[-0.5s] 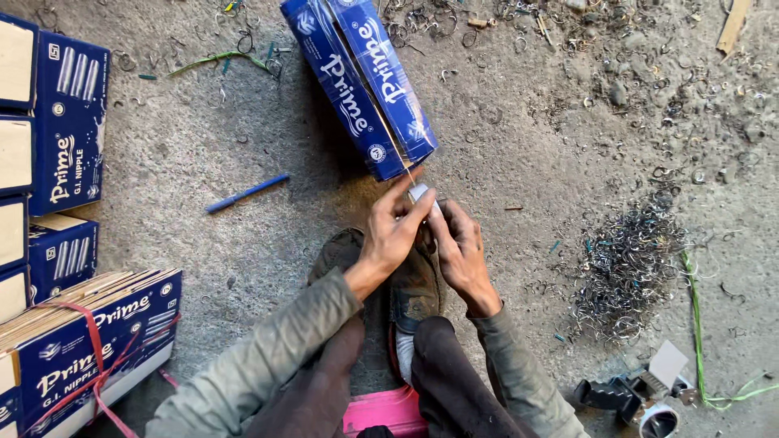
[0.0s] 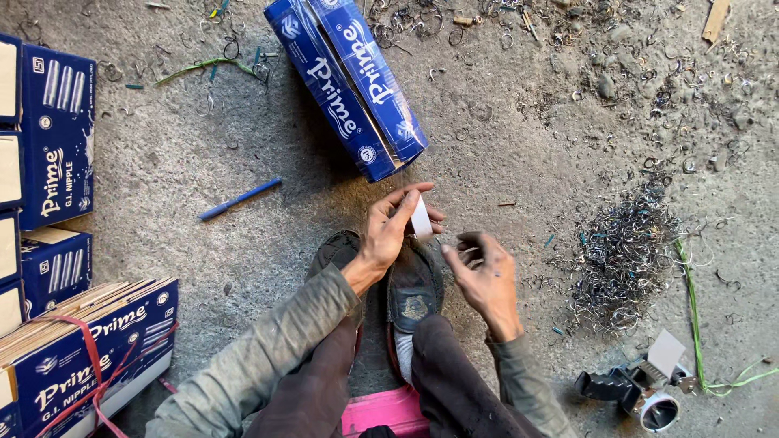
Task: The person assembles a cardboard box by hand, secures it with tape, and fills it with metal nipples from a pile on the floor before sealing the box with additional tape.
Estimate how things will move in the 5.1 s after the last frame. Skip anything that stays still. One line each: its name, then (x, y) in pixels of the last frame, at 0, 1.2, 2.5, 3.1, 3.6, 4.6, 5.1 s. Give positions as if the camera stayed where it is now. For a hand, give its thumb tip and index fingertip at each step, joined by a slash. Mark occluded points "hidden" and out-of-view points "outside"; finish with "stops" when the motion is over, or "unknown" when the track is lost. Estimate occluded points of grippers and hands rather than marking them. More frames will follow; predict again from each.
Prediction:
blue Prime cardboard box: (347, 83) (347, 83) (347, 83) (347, 83) (347, 83) (328, 81) (181, 153)
small tape roll: (420, 218) (410, 220) (411, 216) (419, 260) (384, 228) (176, 245) outside
left hand: (418, 192)/(431, 184) (416, 196)/(430, 191) (420, 186)/(430, 186) (435, 229)/(454, 231) (373, 188)/(393, 171) (221, 261)/(234, 265) outside
right hand: (445, 245)/(461, 240) (447, 254)/(449, 254) (392, 184)/(416, 76) (406, 159)/(405, 93) (362, 261)/(392, 177) (314, 208)/(342, 100) unknown

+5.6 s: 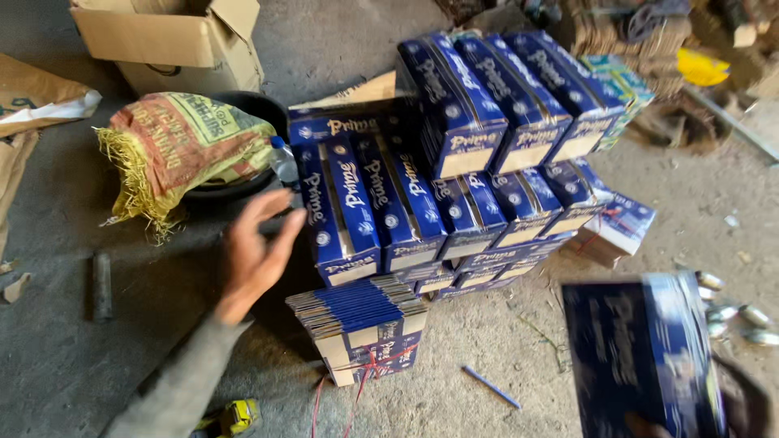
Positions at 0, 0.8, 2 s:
blue Prime cardboard box: (643, 359) (376, 104) (387, 112)
small tape roll: (230, 349) (184, 318) hidden
left hand: (300, 217)/(287, 196) (349, 160)/(336, 131) (346, 110)/(350, 98)
right hand: (641, 347)/(707, 262) (355, 119)/(391, 76) (357, 124)/(397, 97)

